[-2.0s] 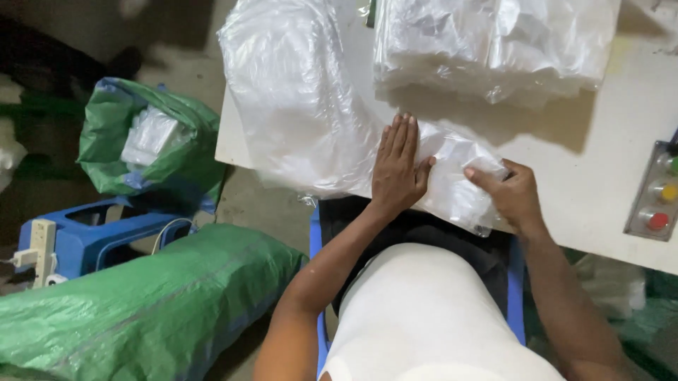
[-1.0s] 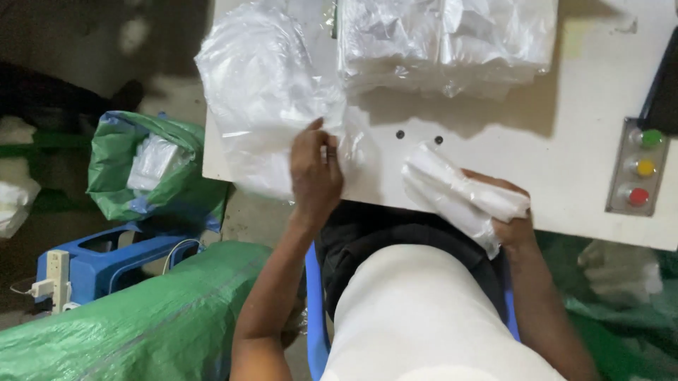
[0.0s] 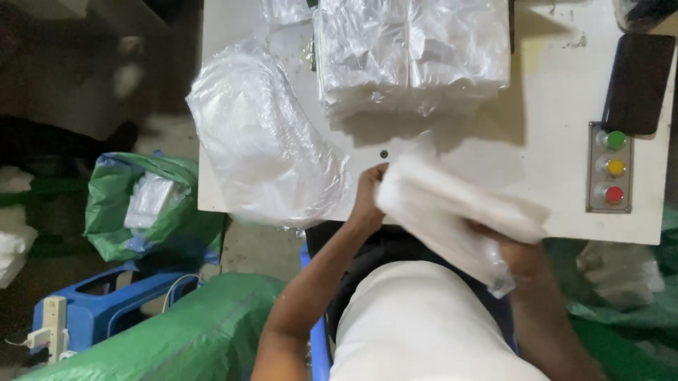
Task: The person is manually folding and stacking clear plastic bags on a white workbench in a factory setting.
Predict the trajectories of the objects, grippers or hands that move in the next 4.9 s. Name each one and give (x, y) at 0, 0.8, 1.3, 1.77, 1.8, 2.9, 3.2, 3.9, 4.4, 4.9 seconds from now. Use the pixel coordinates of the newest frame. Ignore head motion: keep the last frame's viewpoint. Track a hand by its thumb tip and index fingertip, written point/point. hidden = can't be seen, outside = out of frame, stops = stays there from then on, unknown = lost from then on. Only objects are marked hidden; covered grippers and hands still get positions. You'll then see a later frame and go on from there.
bundle of clear plastic bags: (456, 212) (440, 184) (427, 159) (438, 171) (437, 170) (425, 217) (427, 219) (393, 156) (412, 164) (448, 199)
single clear plastic wrapper bag: (408, 157) (415, 170) (446, 176) (464, 172) (462, 171) (427, 209) (428, 214) (393, 156) (412, 164) (448, 199)
left hand: (395, 189)/(398, 181) (421, 202)/(420, 204) (518, 272)/(516, 271) (429, 187)/(439, 161) (428, 184)/(437, 158) (425, 182)/(415, 168) (430, 189)/(420, 171) (402, 175)/(402, 168) (447, 182)/(448, 179) (452, 206)/(457, 204)
right hand: (475, 224)/(482, 204) (445, 196)/(448, 180) (487, 151)/(485, 146) (420, 166)/(436, 130) (397, 176)/(412, 134) (443, 181)/(444, 166) (431, 181)/(442, 186) outside (577, 88)/(580, 90) (446, 204)/(442, 205)

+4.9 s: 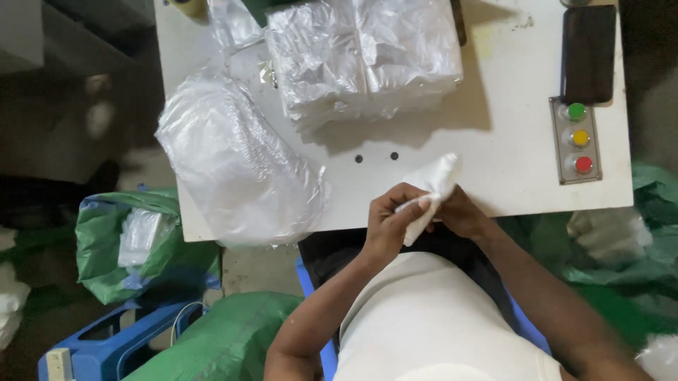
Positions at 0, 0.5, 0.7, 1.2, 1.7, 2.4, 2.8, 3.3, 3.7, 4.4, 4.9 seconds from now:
bundle of clear plastic bags: (429, 196) (333, 61) (326, 48) (306, 47) (314, 66) stops
single clear plastic wrapper bag: (429, 196) (331, 62) (324, 49) (305, 47) (309, 53) (309, 53) (309, 53) (309, 53) (309, 53) hidden hidden
bundle of clear plastic bags: hidden hidden hidden hidden hidden outside outside outside (157, 15) (411, 121) (380, 188)
bundle of clear plastic bags: hidden hidden hidden hidden hidden outside outside outside (517, 21) (471, 91) (471, 91)
left hand: (431, 206)/(435, 202) (320, 108)/(288, 68) (322, 54)/(307, 12) (337, 55)/(318, 12) (239, 55)/(247, 62) (186, 21)/(235, 57) outside/(234, 24) outside (191, 67)/(171, 72) (364, 185)/(351, 163) (358, 184)/(356, 171)
right hand: (428, 200)/(425, 202) (344, 80)/(364, 20) (379, 20)/outside (348, 40)/(362, 4) outside (513, 25)/(532, 20) outside outside (515, 116)/(504, 63) (452, 128)/(438, 111) (395, 225)/(403, 180)

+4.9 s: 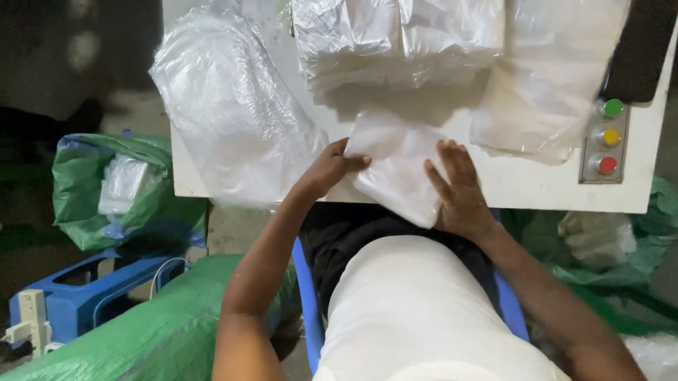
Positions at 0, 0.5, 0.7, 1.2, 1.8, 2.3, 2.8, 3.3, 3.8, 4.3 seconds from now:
bundle of clear plastic bags: (394, 167) (410, 174) (418, 173) (407, 183) (573, 123) (486, 167) (415, 192) (436, 152) (404, 122) (413, 165)
single clear plastic wrapper bag: hidden hidden hidden (260, 167) (404, 149) (395, 151) (398, 168) (404, 138) (422, 128) (424, 160)
left hand: (373, 160)/(371, 146) (376, 167)/(372, 151) (385, 168)/(377, 142) (284, 160)/(268, 162) (374, 131)/(414, 130) (386, 145)/(384, 145) (389, 176)/(379, 178) (399, 180)/(413, 169) (480, 236)/(483, 227) (416, 162)/(409, 120)
right hand: (406, 208)/(425, 162) (420, 196)/(419, 172) (426, 195)/(425, 176) (405, 190)/(410, 173) (585, 147)/(600, 129) (502, 188)/(496, 161) (418, 191)/(424, 175) (441, 166)/(456, 143) (435, 134)/(437, 121) (438, 133)/(434, 130)

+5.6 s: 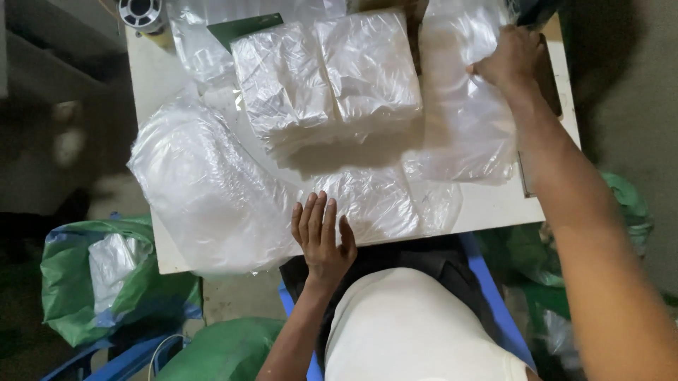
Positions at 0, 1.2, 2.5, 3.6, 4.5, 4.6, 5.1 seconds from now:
bundle of clear plastic bags: (468, 95) (401, 318) (352, 205) (361, 249) (447, 222) (411, 228) (357, 258)
single clear plastic wrapper bag: hidden hidden hidden (281, 219) (367, 211) (387, 198) (358, 202)
left hand: (342, 217)/(334, 202) (356, 295)/(358, 292) (330, 223)/(321, 189) (295, 230)/(290, 222) (311, 202)/(357, 195) (327, 214)/(348, 198) (338, 208)/(331, 203)
right hand: (465, 68)/(506, 32) (398, 314)/(360, 299) (318, 203)/(326, 174) (407, 238)/(396, 213) (494, 242)/(474, 205) (437, 258)/(428, 220) (391, 255)/(382, 221)

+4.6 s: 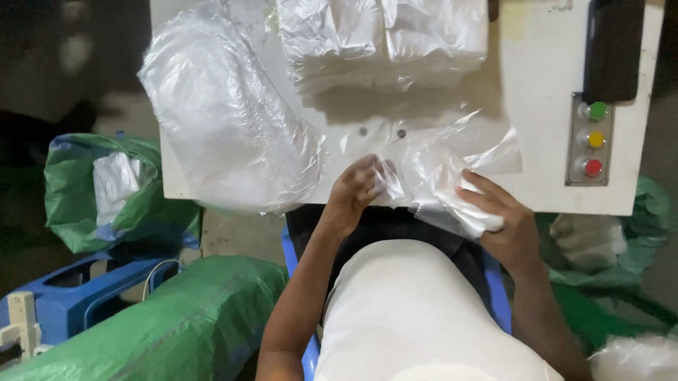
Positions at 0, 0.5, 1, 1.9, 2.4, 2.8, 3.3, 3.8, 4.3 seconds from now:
bundle of clear plastic bags: (456, 190) (399, 207) (426, 180) (397, 159) (436, 154) (439, 157) (418, 202) (420, 211) (389, 186)
single clear plastic wrapper bag: (418, 159) (387, 157) (404, 154) (425, 172) (467, 153) (461, 154) (418, 188) (421, 207) (389, 186)
left hand: (351, 165)/(374, 153) (363, 161)/(355, 154) (372, 166)/(388, 148) (516, 258)/(520, 251) (375, 162)/(369, 131) (420, 170)/(423, 137) (419, 160)/(413, 146) (417, 174)/(412, 166) (390, 175)/(380, 177)
right hand: (465, 230)/(461, 188) (415, 218)/(411, 181) (424, 187)/(426, 165) (417, 150)/(432, 144) (390, 163)/(401, 122) (450, 143)/(482, 105) (432, 153)/(434, 142) (426, 183)/(437, 170) (594, 23)/(590, 25)

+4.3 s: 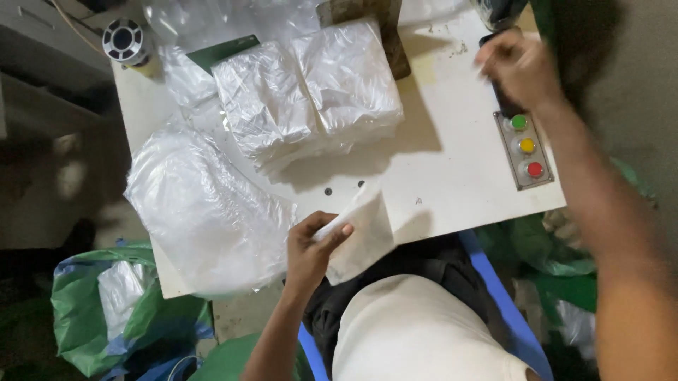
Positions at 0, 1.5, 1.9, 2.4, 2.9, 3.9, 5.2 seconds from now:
bundle of clear plastic bags: (358, 235) (405, 123) (358, 66) (350, 62) (346, 76) stops
single clear plastic wrapper bag: (358, 235) (405, 123) (358, 66) (350, 62) (346, 76) stops
bundle of clear plastic bags: hidden hidden (211, 8) (211, 8) (211, 8) (211, 8) (192, 181)
left hand: (352, 228)/(345, 232) (353, 232)/(357, 210) (285, 88)/(268, 53) (289, 97)/(271, 62) (234, 180)/(239, 177) (139, 54)/(192, 89) (216, 215)/(167, 188)
right hand: (480, 63)/(479, 65) (411, 154)/(409, 136) (311, 77)/(311, 35) (291, 67)/(300, 46) (438, 105)/(436, 106) (453, 18)/(461, 46) (424, 205)/(412, 146)

